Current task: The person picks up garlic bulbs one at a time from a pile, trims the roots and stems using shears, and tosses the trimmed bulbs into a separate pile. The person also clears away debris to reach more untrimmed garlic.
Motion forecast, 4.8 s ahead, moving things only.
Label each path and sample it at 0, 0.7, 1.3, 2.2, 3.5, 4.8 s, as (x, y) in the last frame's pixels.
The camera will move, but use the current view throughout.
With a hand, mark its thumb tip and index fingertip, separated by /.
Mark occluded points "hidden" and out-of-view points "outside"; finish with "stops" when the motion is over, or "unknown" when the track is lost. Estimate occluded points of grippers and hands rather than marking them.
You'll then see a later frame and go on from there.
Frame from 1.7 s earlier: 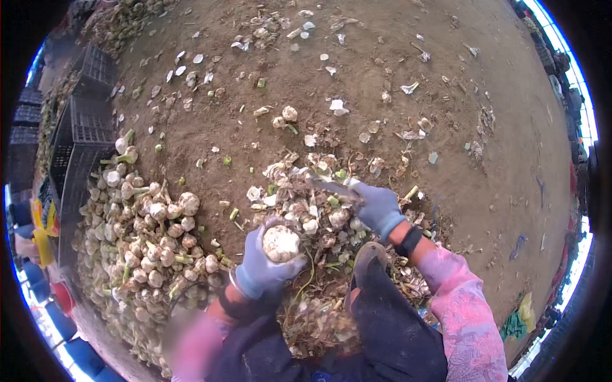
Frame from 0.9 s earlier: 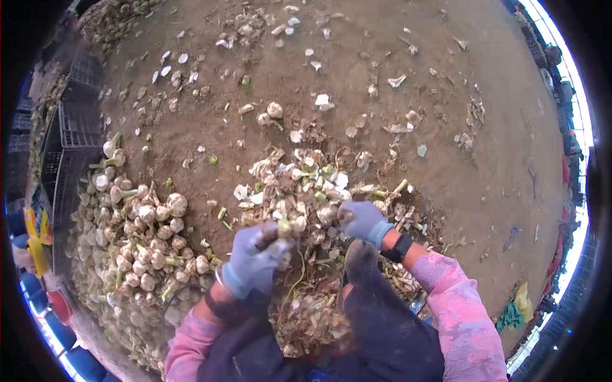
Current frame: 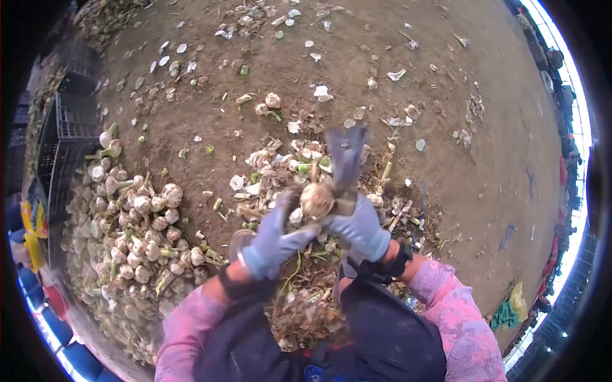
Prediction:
wide-bladed metal trimming knife: (345, 167) (293, 234) (341, 167) (366, 189) (323, 203) (261, 97)
garlic bulb with tan skin: (317, 201) (286, 214) (312, 242) (208, 236) hidden hidden
garlic bulb with long stem: (375, 200) (375, 200) (375, 200) (374, 202) (290, 232) hidden
left hand: (309, 224)/(292, 186) (300, 247)/(301, 226) (320, 246)/(314, 202) (191, 208)/(209, 202) (300, 238)/(295, 212) (123, 221)/(131, 210)
right hand: (319, 219)/(321, 185) (324, 225)/(317, 214) (313, 214)/(307, 203) (374, 205)/(379, 196) (342, 209)/(345, 201) (277, 107)/(274, 96)

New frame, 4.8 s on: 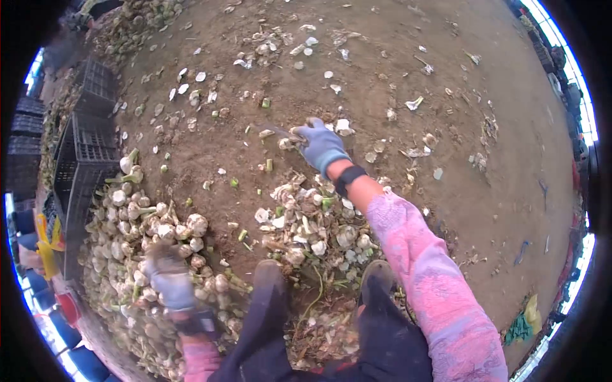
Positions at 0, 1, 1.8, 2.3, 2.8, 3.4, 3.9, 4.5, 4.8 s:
wide-bladed metal trimming knife: (285, 135) (334, 242) (314, 280) (389, 214) (336, 249) (346, 243) (301, 240) (363, 240) (312, 277)
large garlic bulb with green stem: (297, 135) (267, 262) (331, 267) (315, 311) (327, 283) (330, 287) hidden hidden hidden
plump garlic bulb with pale stem: (295, 256) (295, 256) (295, 256) (295, 256) (295, 256) (295, 256) (295, 256) (301, 253) (315, 254)
heap of garlic skins and stem scraps: (308, 210) (308, 210) (308, 210) (308, 210) (308, 210) (308, 210) (321, 211) (340, 205) (348, 200)
left hand: (152, 254)/(160, 243) (270, 260)/(276, 253) (338, 277)/(323, 238) (324, 299)/(297, 258) (331, 284)/(313, 241) (331, 272)/(327, 254) (253, 257)/(250, 241) (307, 267)/(295, 237) (313, 280)/(307, 243)
right hand: (301, 145)/(298, 134) (352, 253)/(342, 239) (348, 273)/(345, 259) (395, 232)/(396, 226) (344, 260)/(339, 248) (356, 251)/(355, 246) (325, 237)/(318, 229) (358, 242)/(356, 232) (342, 273)/(338, 260)

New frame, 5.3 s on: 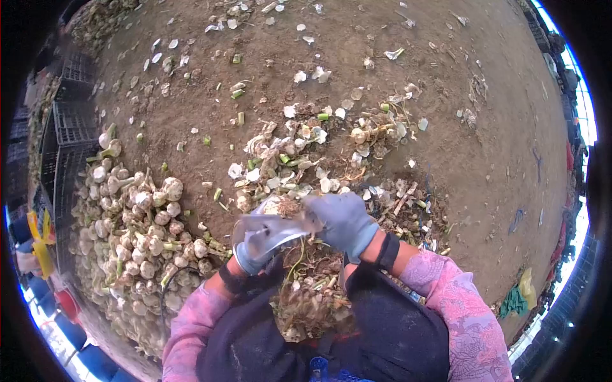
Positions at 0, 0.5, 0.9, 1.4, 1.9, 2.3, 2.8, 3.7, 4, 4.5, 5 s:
wide-bladed metal trimming knife: (277, 231) (271, 239) (320, 182) (334, 166) (322, 189) (330, 177) (334, 208) (294, 202) (289, 226) (328, 173) (334, 173)
plump garlic bulb with pale stem: (279, 209) (272, 210) (265, 218) (271, 217) (291, 218) (280, 224) (279, 237) hidden hidden hidden hidden
garlic bulb with dirty skin: hidden hidden (311, 212) (311, 212) (311, 212) (311, 212) (305, 214) (295, 215) (285, 205) (283, 234) (297, 215)
left hand: (282, 234)/(285, 207) (268, 240)/(291, 222) (269, 231)/(278, 211) (283, 244)/(281, 204) (289, 207)/(298, 196) (269, 210)/(290, 195) (273, 221)/(293, 206) (302, 225)/(296, 206) (292, 235)/(302, 218) (299, 241)/(293, 215) (294, 218)/(297, 198)
right hand: (313, 218)/(311, 209) (308, 228)/(303, 210) (343, 196)/(341, 182) (328, 194)/(328, 194) (314, 209)/(316, 202) (327, 200)/(328, 196) (332, 208)/(335, 206) (305, 223)/(299, 195) (323, 222)/(311, 206) (353, 189)/(351, 184) (311, 211)/(305, 203)

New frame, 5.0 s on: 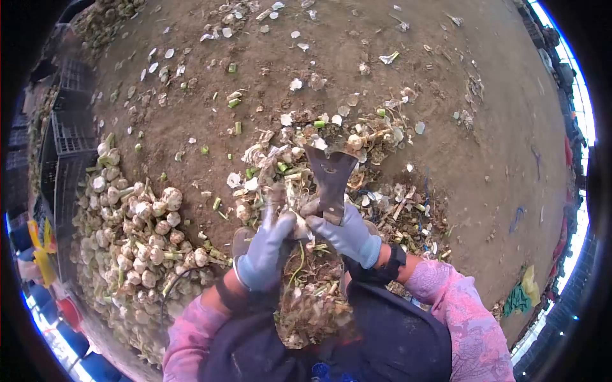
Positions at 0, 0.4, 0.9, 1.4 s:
wide-bladed metal trimming knife: (331, 181) (343, 215) (314, 218) (312, 190)
garlic bulb with dirty skin: (295, 224) (292, 234) (271, 231) (241, 228)
left hand: (292, 227)/(295, 208) (288, 235)/(293, 225) (279, 233)/(281, 222) (254, 233)/(257, 222)
right hand: (308, 220)/(303, 212) (344, 219)/(343, 216) (304, 228)/(298, 216) (316, 214)/(312, 210)

